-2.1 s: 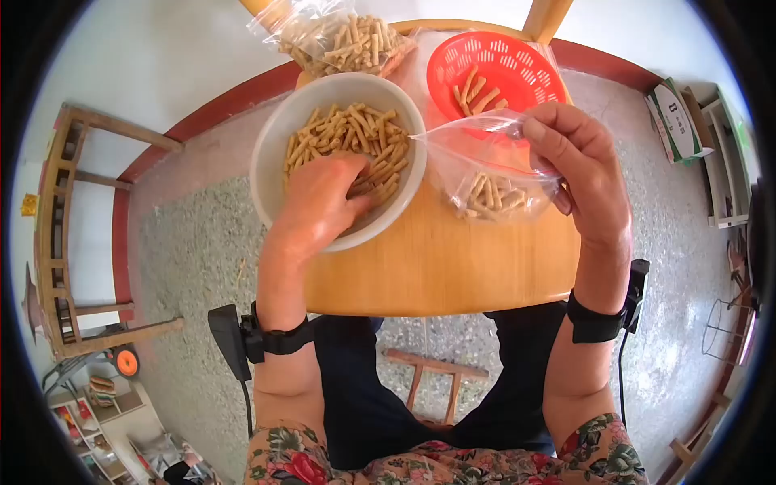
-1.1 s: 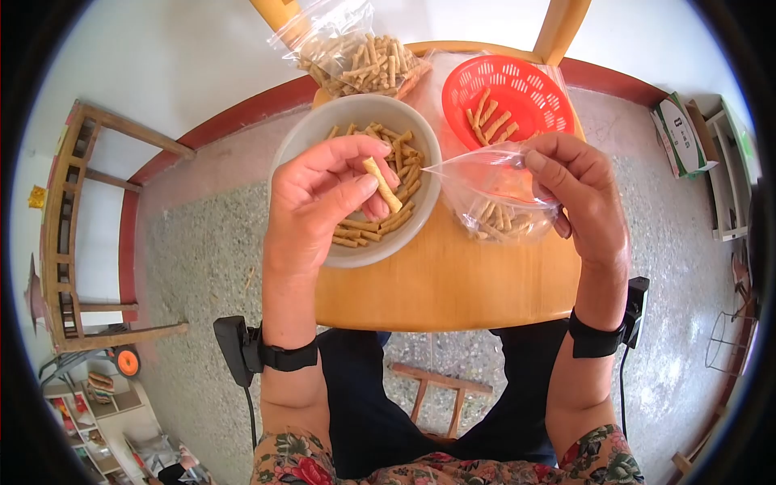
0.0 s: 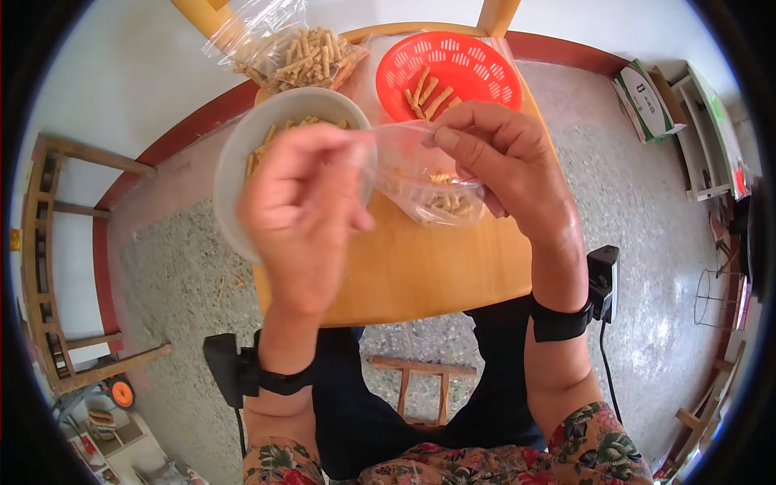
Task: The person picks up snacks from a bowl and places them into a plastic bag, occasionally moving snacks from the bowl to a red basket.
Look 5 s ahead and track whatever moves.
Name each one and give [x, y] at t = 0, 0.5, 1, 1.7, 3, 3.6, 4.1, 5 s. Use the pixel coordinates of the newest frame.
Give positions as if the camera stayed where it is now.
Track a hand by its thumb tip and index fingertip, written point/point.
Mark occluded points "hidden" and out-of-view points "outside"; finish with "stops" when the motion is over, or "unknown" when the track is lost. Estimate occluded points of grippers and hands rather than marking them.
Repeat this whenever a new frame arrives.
clear zip bag with a few snack sticks: [430, 176] [427, 170] [440, 173] [434, 162] [411, 174] [399, 186] [416, 166] [425, 163]
tan snack stick: hidden hidden hidden hidden [293, 176] [317, 167] hidden hidden
left hand: [354, 152]/[345, 141] [365, 170]/[363, 144] [369, 169]/[368, 150] [280, 177]/[277, 176] [285, 175]/[291, 145] [314, 170]/[301, 151] [253, 146]/[257, 143] [309, 215]/[305, 198]
right hand: [439, 136]/[435, 145] [453, 120]/[444, 128] [486, 121]/[472, 128] [490, 102]/[476, 112] [447, 126]/[439, 135] [405, 155]/[400, 160] [460, 114]/[448, 123] [471, 111]/[461, 120]

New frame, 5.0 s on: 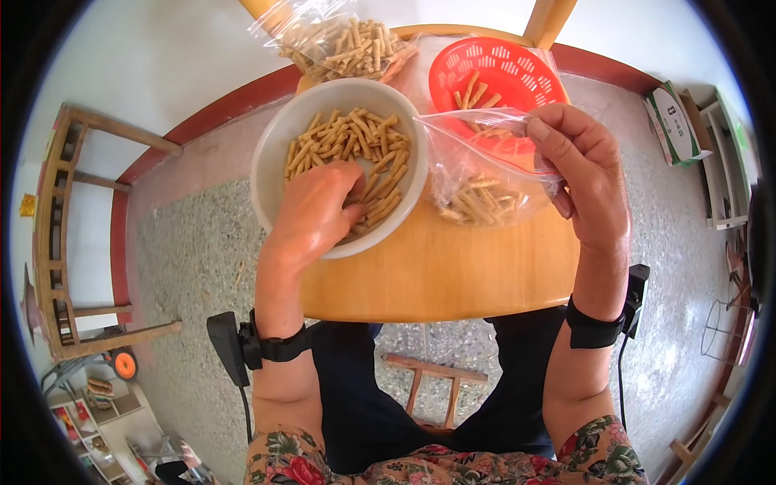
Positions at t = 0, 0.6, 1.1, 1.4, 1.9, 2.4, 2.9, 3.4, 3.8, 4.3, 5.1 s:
clear zip bag with a few snack sticks: [485, 167] [469, 173] [462, 176] [463, 176] [466, 179] [451, 182] [482, 163] [475, 168] [466, 175] [478, 190] [486, 209]
tan snack stick: hidden [351, 155] [355, 157] [368, 160] [411, 156] hidden hidden hidden hidden hidden hidden
tan snack stick: hidden hidden hidden hidden hidden hidden hidden [349, 164] [357, 151] [443, 174] hidden
left hand: [352, 206]/[350, 190] [344, 155]/[345, 138] [355, 161]/[343, 142] [375, 165]/[354, 147] [408, 165]/[393, 153] [380, 152]/[367, 148] [320, 206]/[315, 187] [336, 188]/[336, 179] [355, 166]/[367, 128] [441, 185]/[438, 150] [428, 211]/[420, 197]
right hand: [534, 122]/[522, 130] [508, 132]/[498, 142] [493, 142]/[486, 153] [490, 143]/[484, 151] [486, 146]/[481, 149] [469, 153]/[465, 153] [532, 114]/[522, 119] [518, 125]/[507, 132] [497, 138]/[488, 144] [488, 162]/[486, 166] [531, 164]/[520, 173]

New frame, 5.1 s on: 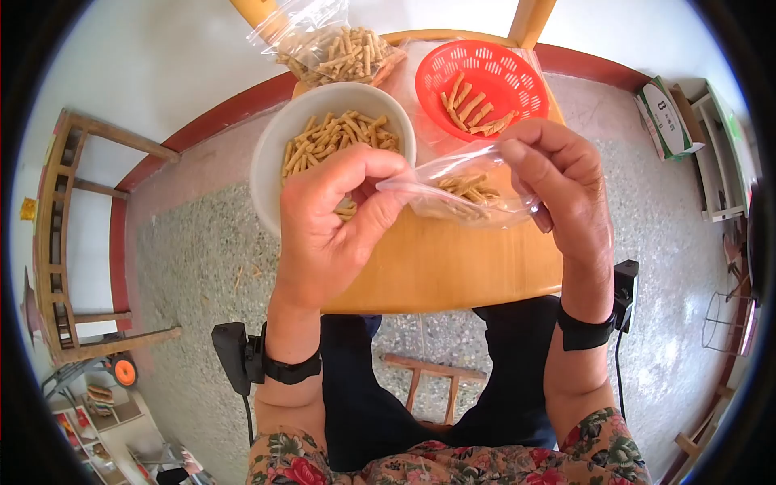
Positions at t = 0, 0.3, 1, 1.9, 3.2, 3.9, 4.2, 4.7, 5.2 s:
clear zip bag with a few snack sticks: [463, 189] [368, 320] [319, 381] [358, 253] [366, 280] [359, 278] [356, 267] stops
grey round bowl of snack sticks: [333, 166] [333, 166] [377, 204] [507, 212] stops
left hand: [411, 192]/[402, 180] [284, 307]/[281, 302] [251, 387]/[252, 376] [293, 241]/[295, 232] [309, 250]/[312, 244] [292, 241]/[296, 228] [292, 230]/[295, 225] [304, 228]/[306, 223] unknown
right hand: [503, 147]/[495, 157] [467, 165]/[454, 180] [450, 239]/[457, 198] [603, 258]/[614, 226] [403, 306]/[430, 248] unknown

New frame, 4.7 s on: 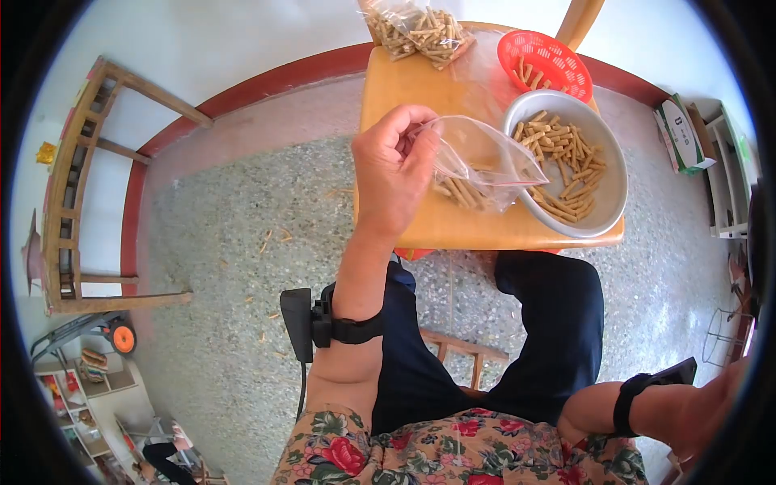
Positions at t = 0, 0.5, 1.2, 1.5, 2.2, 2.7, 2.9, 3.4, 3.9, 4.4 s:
clear zip bag with a few snack sticks: [479, 165] [478, 164] [477, 162] [478, 164] [474, 165] [472, 171] [473, 174] [492, 180] [495, 171] [476, 131]

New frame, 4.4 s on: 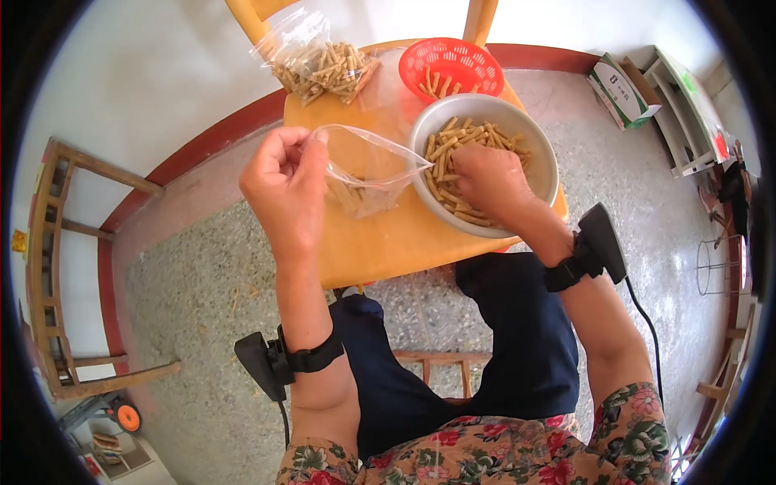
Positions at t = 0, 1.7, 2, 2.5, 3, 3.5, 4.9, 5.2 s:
left hand: [321, 134]/[317, 142] [318, 142]/[315, 147] [320, 146]/[316, 149] [323, 148]/[317, 152] [318, 146]/[312, 146] stops
right hand: [467, 175]/[463, 171] [437, 169]/[409, 159] [410, 180]/[405, 165] [395, 162]/[387, 144] [476, 138]/[466, 133] [452, 145]/[446, 143] [446, 127]/[440, 120] [492, 129]/[486, 127]

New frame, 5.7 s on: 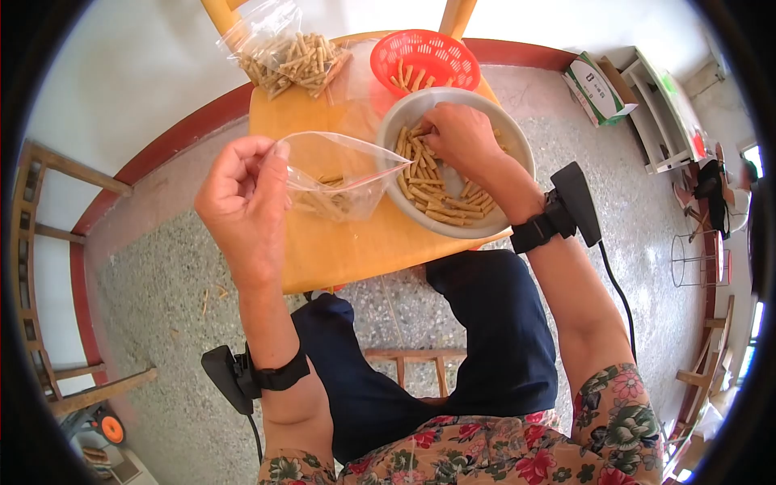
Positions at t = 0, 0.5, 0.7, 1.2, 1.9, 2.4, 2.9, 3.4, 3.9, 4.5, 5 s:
tan snack stick: hidden hidden hidden hidden hidden hidden hidden [436, 169] [397, 158] hidden hidden
right hand: [436, 131]/[432, 132] [455, 151]/[451, 150] [453, 163]/[447, 160] [442, 169]/[428, 160] [360, 165]/[348, 146] [458, 147]/[456, 147] [441, 156]/[444, 152] [444, 168]/[427, 160] [406, 166]/[384, 154] [435, 131]/[427, 127] [414, 166]/[419, 166]

